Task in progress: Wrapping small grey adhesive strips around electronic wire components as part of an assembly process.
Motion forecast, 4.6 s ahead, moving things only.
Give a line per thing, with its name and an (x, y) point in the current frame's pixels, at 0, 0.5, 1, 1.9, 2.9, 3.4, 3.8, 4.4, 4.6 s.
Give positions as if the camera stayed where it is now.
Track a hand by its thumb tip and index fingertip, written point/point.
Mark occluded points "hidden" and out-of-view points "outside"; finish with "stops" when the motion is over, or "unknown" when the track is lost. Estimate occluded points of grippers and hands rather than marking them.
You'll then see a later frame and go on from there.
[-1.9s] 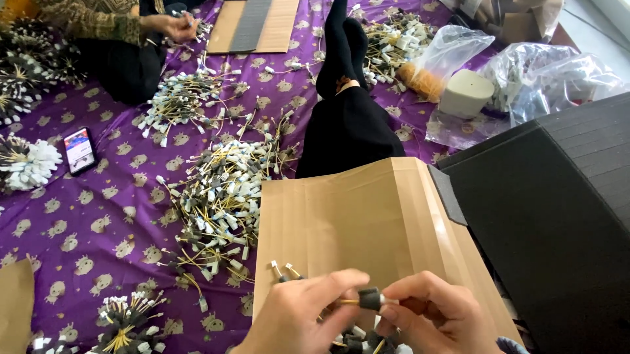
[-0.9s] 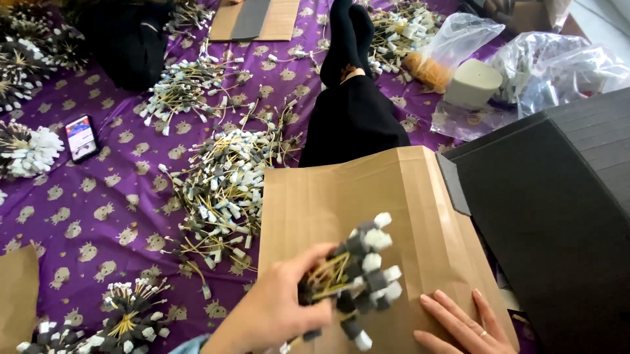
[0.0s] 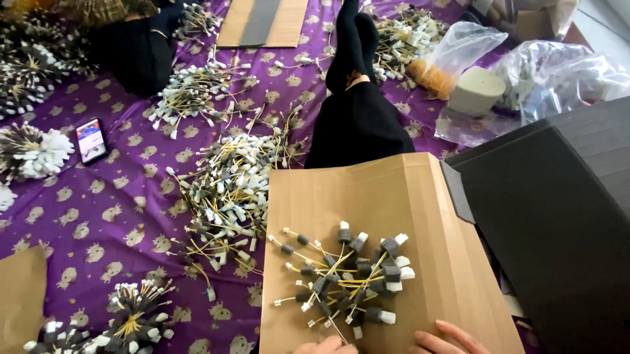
yellow wire with white connectors: hidden hidden hidden (420, 302) (442, 294) (456, 288) (427, 234) (421, 241) (419, 241)
grey adhesive foam strip: (449, 192) (449, 192) (449, 192) (449, 192) (527, 248) (456, 251) (459, 288) stops

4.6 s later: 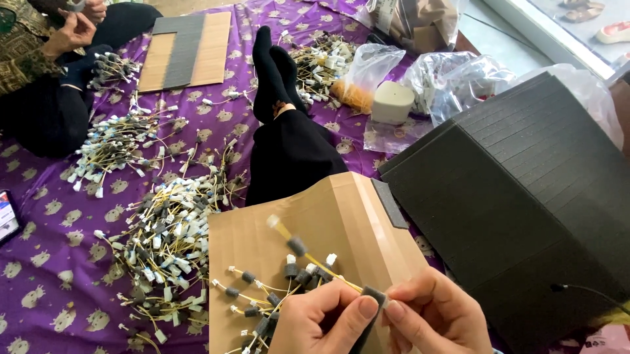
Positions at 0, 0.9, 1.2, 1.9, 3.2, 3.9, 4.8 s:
yellow wire with white connectors: (330, 270) (318, 283) (323, 285) (338, 341) (330, 345) (331, 347) (334, 341)
grey adhesive foam strip: (368, 315) (364, 314) (363, 314) (354, 295) (354, 326) (360, 337) (359, 337)
left hand: (376, 302)/(369, 326) (374, 308)/(365, 324) (356, 328)/(362, 314) (350, 304)/(350, 311) outside/(362, 339) outside/(367, 332) (349, 351)/(357, 330)
right hand: (394, 309)/(395, 300) (378, 329)/(383, 327) (385, 328)/(389, 322) (370, 353)/(367, 353) (381, 350)/(375, 337) (380, 353)/(380, 337) (376, 348)/(377, 337)

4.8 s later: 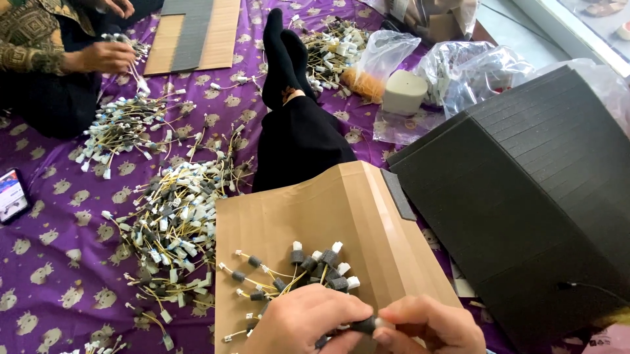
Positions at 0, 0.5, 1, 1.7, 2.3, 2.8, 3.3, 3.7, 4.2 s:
yellow wire with white connectors: hidden hidden hidden (410, 320) (394, 304) (366, 290) (374, 287) (363, 282) hidden
grey adhesive foam strip: hidden hidden hidden (398, 191) (398, 191) (398, 191) (390, 164) (383, 141) (400, 297)
left hand: (355, 337)/(364, 317) (281, 278)/(284, 256) (169, 285)/(172, 280) (407, 340)/(408, 316) (358, 312)/(364, 329) (411, 222)/(406, 218) (390, 204)/(388, 199) (364, 164)/(364, 168) (405, 281)/(397, 272)
right hand: (381, 336)/(383, 325) (379, 318)/(377, 283) (379, 307)/(372, 288) (436, 296)/(421, 290) (470, 267)/(449, 271) (400, 305)/(390, 288) (396, 301)/(386, 289) (393, 304)/(388, 278) (389, 314)/(376, 292)

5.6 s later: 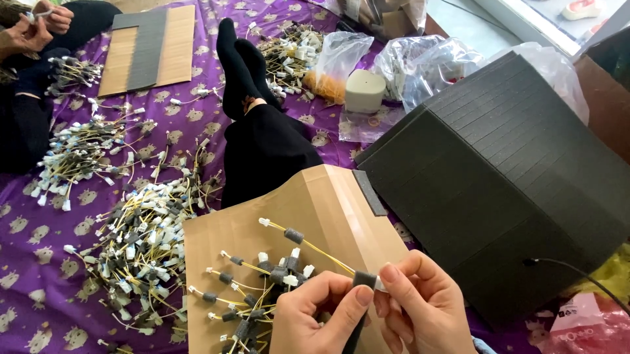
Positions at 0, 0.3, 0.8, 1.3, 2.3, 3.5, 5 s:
yellow wire with white connectors: (320, 251) (320, 255) (320, 259) (320, 329) (331, 310) (330, 319) hidden
grey adhesive foam strip: (360, 300) (360, 301) (364, 287) (365, 274) (376, 306) (353, 311) (368, 323)
left hand: (368, 294)/(369, 303) (369, 294)/(370, 304) (371, 304)/(366, 300) (314, 267)/(322, 269) (369, 324)/(375, 282) (347, 337)/(367, 304) (368, 333)/(367, 297)
right hand: (394, 267)/(395, 283) (391, 270)/(393, 287) (392, 281)/(391, 289) (390, 303)/(383, 302) (396, 285)/(391, 292) (383, 324)/(375, 304) (383, 316)/(384, 316)

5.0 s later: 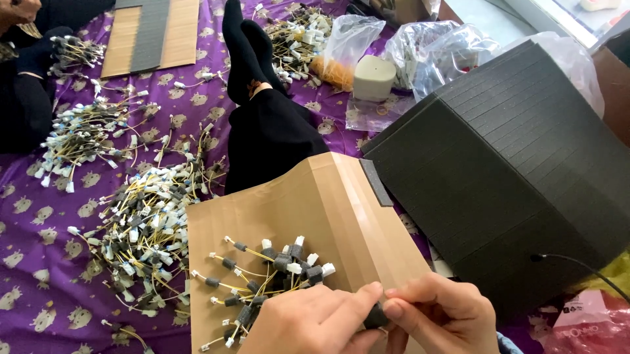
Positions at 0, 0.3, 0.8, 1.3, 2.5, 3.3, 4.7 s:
yellow wire with white connectors: hidden (347, 314) (345, 324) (278, 300) hidden hidden hidden
grey adhesive foam strip: (375, 316) (370, 309) (371, 316) (292, 294) hidden hidden hidden
yellow wire with white connectors: hidden hidden hidden hidden (359, 275) hidden (330, 262)
grey adhesive foam strip: (374, 183) (374, 183) (374, 183) (374, 183) hidden (415, 277) (371, 307)
left hand: (375, 326)/(375, 289) (362, 329)/(365, 286) (368, 330)/(367, 314) (284, 309)/(288, 294) (378, 202)/(377, 200) (409, 281)/(412, 282) (377, 305)/(365, 317)
right hand: (390, 309)/(391, 308) (392, 314)/(393, 301) (390, 315)/(391, 307) outside (377, 323)/(382, 312) (375, 316)/(376, 306) (397, 307)/(402, 294)

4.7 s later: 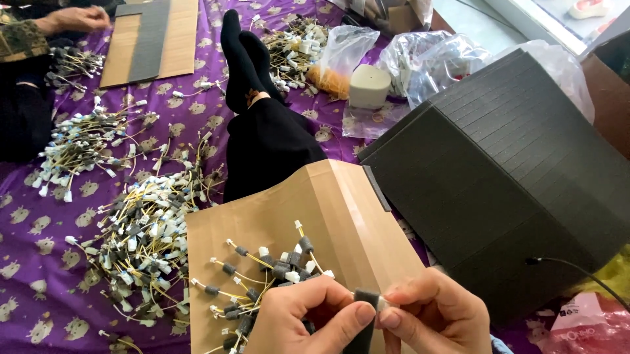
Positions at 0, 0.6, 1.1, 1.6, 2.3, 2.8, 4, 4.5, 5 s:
yellow wire with white connectors: (323, 270) (313, 280) (331, 308) (338, 316) (336, 319) (335, 327) (334, 335) (354, 342) hidden
grey adhesive foam strip: (364, 315) (362, 306) (365, 286) (358, 283) (357, 313) (356, 323) (364, 327) (369, 340) hidden
left hand: (369, 313)/(358, 325) (364, 327)/(355, 312) (364, 319)/(338, 314) (355, 291)/(362, 292) (356, 334)/(370, 302) (361, 352)/(364, 324) (362, 351)/(369, 310) (360, 345)/(354, 346) (229, 295)/(238, 279)
right hand: (389, 314)/(394, 302) (386, 318)/(388, 308) (382, 329)/(382, 325) (381, 327)/(384, 307) (386, 327)/(382, 305) (385, 336)/(386, 314) (388, 333)/(389, 320) (383, 331)/(378, 330) (390, 307)/(384, 258)

